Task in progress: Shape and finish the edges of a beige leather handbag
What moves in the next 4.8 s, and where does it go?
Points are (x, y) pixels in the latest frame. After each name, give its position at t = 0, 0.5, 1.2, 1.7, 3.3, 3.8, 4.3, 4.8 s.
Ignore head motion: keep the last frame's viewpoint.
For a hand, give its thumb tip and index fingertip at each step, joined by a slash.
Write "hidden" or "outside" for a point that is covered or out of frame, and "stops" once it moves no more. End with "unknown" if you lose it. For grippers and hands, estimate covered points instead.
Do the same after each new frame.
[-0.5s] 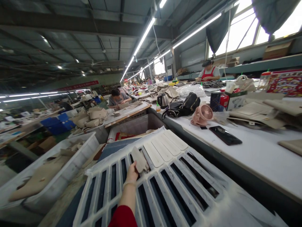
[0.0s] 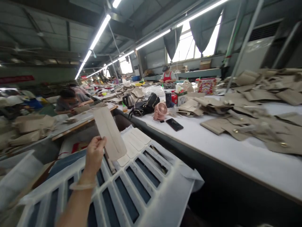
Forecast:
beige rounded leather base panel: (109, 133) outside outside outside outside outside outside outside
left hand: (107, 139)/(105, 140) outside outside outside outside outside outside outside

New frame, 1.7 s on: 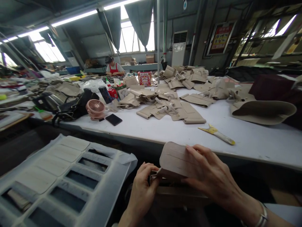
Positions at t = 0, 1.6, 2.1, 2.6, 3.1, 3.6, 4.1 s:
beige leather handbag body: (182, 199) (175, 197) (176, 198) (178, 195) (180, 194) (181, 194) (184, 195)
beige rounded leather base panel: (177, 163) (184, 179) (186, 181) (188, 182) (189, 181) stops
left hand: (159, 175)/(159, 174) (147, 179)/(158, 169) (145, 180)/(156, 169) (146, 180)/(155, 171) (148, 176)/(157, 170) (153, 179)/(154, 170) (150, 177)/(153, 170)
right hand: (187, 175)/(188, 148) (180, 201)/(169, 182) (176, 189)/(171, 187) (170, 182)/(159, 177) (165, 185)/(159, 176) (163, 193)/(160, 176) (163, 192)/(161, 175)

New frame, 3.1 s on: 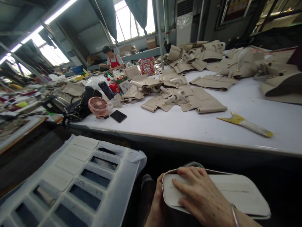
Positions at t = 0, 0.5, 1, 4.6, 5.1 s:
beige leather handbag body: (203, 213) (205, 211) (210, 212) (228, 197) (235, 203)
left hand: (159, 182)/(169, 174) (166, 187)/(166, 173) (162, 184)/(165, 173) (274, 225)/(269, 211) (247, 179)/(252, 186)
right hand: (181, 196)/(172, 185) (179, 205)/(173, 184) (178, 203)/(175, 181) unknown

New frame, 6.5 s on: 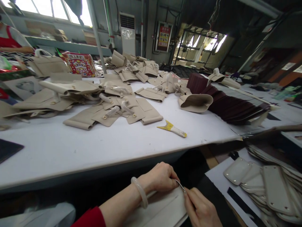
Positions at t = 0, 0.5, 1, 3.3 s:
beige leather handbag body: (160, 216) (163, 215) (157, 222) (149, 208)
left hand: (176, 184)/(181, 186) (176, 185)/(182, 188) (175, 187)/(182, 188) (179, 214)/(170, 191)
right hand: (184, 197)/(179, 198) (184, 188)/(181, 199) (177, 191)/(180, 205) (142, 175)/(146, 190)

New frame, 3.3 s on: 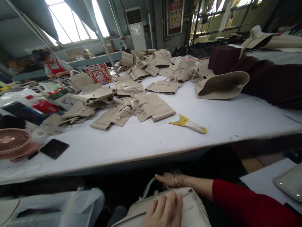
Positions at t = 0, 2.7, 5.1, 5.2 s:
beige leather handbag body: (160, 208) outside outside outside
beige rounded leather base panel: (163, 213) outside outside outside
left hand: outside/(181, 197) (127, 206)/(134, 202) outside outside
right hand: (155, 173)/(161, 188) outside unknown

